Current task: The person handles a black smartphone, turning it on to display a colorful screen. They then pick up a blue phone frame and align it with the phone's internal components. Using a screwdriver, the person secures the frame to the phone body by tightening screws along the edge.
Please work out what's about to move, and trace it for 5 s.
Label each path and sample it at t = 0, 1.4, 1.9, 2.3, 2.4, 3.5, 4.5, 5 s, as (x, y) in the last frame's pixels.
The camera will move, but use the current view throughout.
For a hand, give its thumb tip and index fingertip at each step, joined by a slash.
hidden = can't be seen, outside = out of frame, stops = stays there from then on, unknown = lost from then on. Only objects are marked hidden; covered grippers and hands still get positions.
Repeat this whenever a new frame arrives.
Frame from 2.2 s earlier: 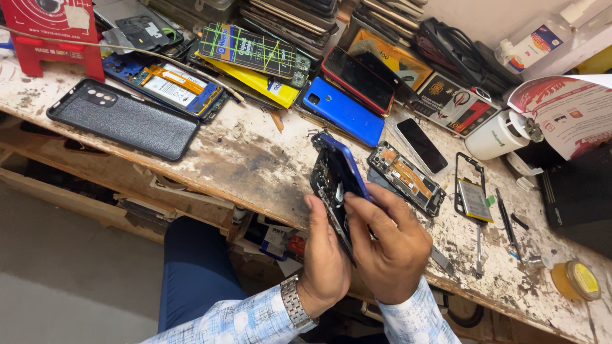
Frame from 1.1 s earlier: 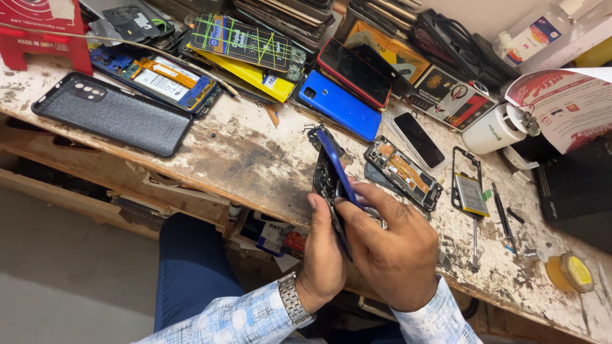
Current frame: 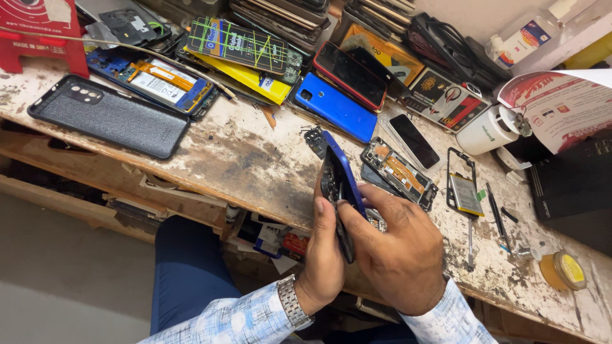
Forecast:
black smartphone body: (335, 199) (344, 201) (344, 203) (344, 202) (344, 202) (344, 197) (348, 193) (350, 191)
blue phone back frame: (349, 177) (361, 178) stops
left hand: (315, 202)/(333, 166) (325, 198)/(366, 183) (323, 195)/(375, 187) (323, 194)/(371, 185) (323, 194)/(368, 183) (326, 197)/(377, 197) (334, 201)/(359, 176) (333, 192)/(371, 178)
right hand: (357, 224)/(344, 204) (357, 221)/(357, 207) (357, 219)/(356, 207) (365, 210)/(366, 199) (365, 208)/(367, 198) (358, 223)/(361, 210) (360, 227)/(361, 210) (367, 220)/(366, 202)

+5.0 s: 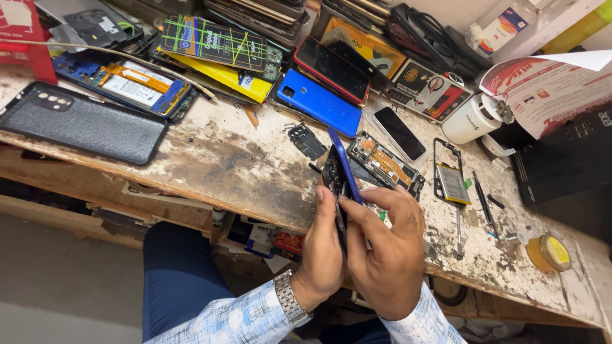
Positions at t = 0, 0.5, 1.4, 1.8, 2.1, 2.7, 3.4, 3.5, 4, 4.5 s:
left hand: (316, 190)/(355, 173) (314, 193)/(354, 184) (316, 194)/(357, 185) (310, 196)/(354, 179) (312, 193)/(350, 171) (316, 194)/(351, 172) (321, 195)/(357, 174) (323, 196)/(355, 171) (326, 195)/(361, 175) (326, 195)/(357, 172)
right hand: (351, 217)/(349, 199) (349, 212)/(347, 200) (354, 212)/(357, 201) (353, 217)/(358, 203) (354, 217)/(361, 202) stops

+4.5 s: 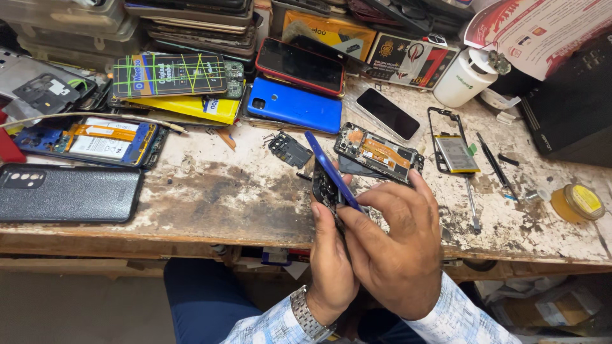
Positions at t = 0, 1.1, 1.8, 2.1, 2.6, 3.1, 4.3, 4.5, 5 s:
black smartphone body: (325, 195) (329, 196) (328, 197) (329, 198) (332, 200) (329, 194) (378, 179) (376, 181) (359, 191)
blue phone back frame: (336, 176) (345, 176) (341, 175) (342, 175) (344, 177) (339, 172) (393, 145) (391, 145) (365, 143)
left hand: (311, 206)/(341, 173) (311, 204)/(358, 183) (310, 204)/(359, 181) (309, 204)/(330, 164) (317, 207)/(322, 161) (311, 199)/(329, 162) (400, 219)/(331, 140) (412, 249)/(327, 141) (385, 241)/(315, 147)
right hand: (348, 228)/(344, 210) (348, 217)/(349, 206) (347, 223)/(344, 212) (350, 223)/(345, 212) (354, 225)/(350, 213) (354, 224)/(344, 205) (433, 203)/(389, 193) (429, 206)/(381, 187) (401, 209)/(371, 186)

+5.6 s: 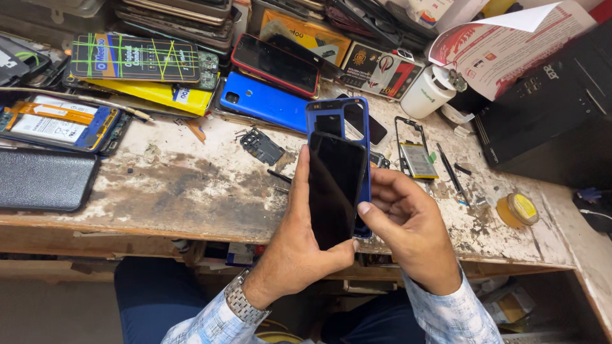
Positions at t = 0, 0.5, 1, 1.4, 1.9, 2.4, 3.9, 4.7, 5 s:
black smartphone body: (336, 191) (335, 192) (341, 190) (339, 191) (339, 194) (331, 192) (297, 249) (289, 189) (270, 207)
blue phone back frame: (344, 148) (341, 150) (345, 143) (346, 138) (347, 140) (344, 140) (286, 180) (256, 160) (233, 176)
left hand: (351, 245)/(299, 143) (347, 244)/(295, 144) (350, 246)/(295, 142) (348, 249)/(291, 146) (348, 251)/(291, 148) (346, 248)/(287, 148) (294, 185)/(268, 154) (271, 169)/(270, 141) (238, 198)/(237, 154)
right hand: (364, 208)/(361, 173) (362, 209)/(361, 175) (364, 207)/(362, 174) (367, 207)/(366, 175) (366, 209)/(365, 174) (363, 210)/(357, 175) (293, 258)/(315, 200) (314, 275)/(314, 264) (279, 294)/(277, 288)

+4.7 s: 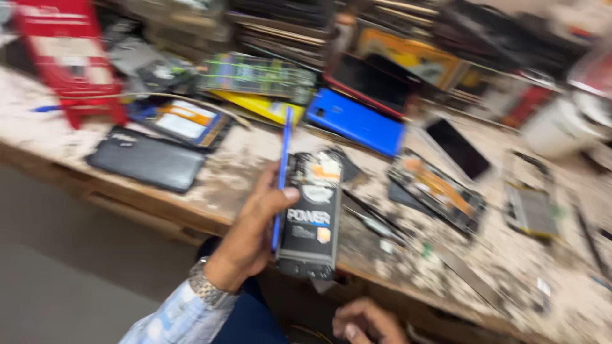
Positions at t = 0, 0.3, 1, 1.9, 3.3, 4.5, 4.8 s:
black smartphone body: (311, 214) (292, 228) (253, 194) (236, 197) (236, 202) (241, 210) (247, 210)
blue phone back frame: (282, 182) (262, 193) (221, 166) (201, 170) (221, 175) (233, 185) (237, 187)
black motherboard cover with camera piece: (347, 166) (347, 166) (347, 166) (332, 185) (322, 198) (312, 193) (316, 191)
left hand: (292, 192)/(302, 164) (259, 215)/(273, 173) (214, 184)/(232, 159) (198, 179)/(222, 152) (215, 190)/(241, 153) (224, 205)/(245, 160) (230, 209)/(247, 160)
right hand: (342, 305)/(343, 292) (312, 315)/(312, 308) (329, 322)/(327, 313) (295, 182)/(305, 159) (297, 176)/(290, 157) (253, 176)/(254, 169) (252, 174)/(251, 165)

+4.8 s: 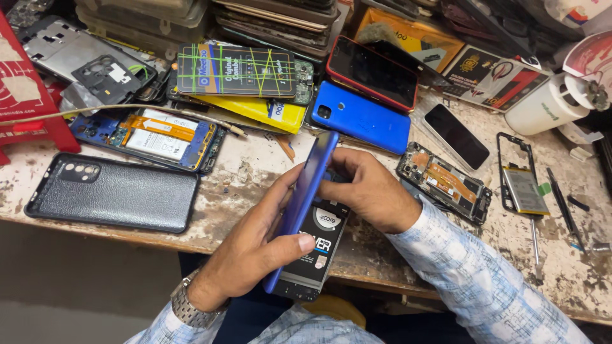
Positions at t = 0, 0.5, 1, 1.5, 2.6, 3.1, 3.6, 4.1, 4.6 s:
black smartphone body: (320, 239) (324, 236) (321, 236) (318, 234) (309, 234) (291, 219) stops
blue phone back frame: (302, 208) (305, 211) (303, 210) (304, 211) (281, 200) (255, 186) stops
black motherboard cover with camera piece: (332, 179) (337, 178) hidden hidden (322, 186) (300, 168) (298, 169) stops
small screwdriver: hidden hidden hidden hidden hidden (394, 232) (395, 235) (408, 234) (393, 224)
left hand: (308, 243)/(304, 170) (312, 250)/(300, 167) (308, 245)/(295, 165) (309, 246)/(293, 165) (285, 229)/(291, 163) (259, 214)/(267, 158) (259, 212)/(265, 156) (266, 210)/(271, 154) (263, 213)/(271, 155)
right hand: (311, 187)/(303, 173) (313, 190)/(304, 176) (315, 177)/(304, 168) (312, 178)/(305, 168) (334, 201)/(329, 177) (400, 244)/(407, 225) (397, 242)/(400, 222) (414, 238)/(401, 222) (383, 224)/(384, 214)

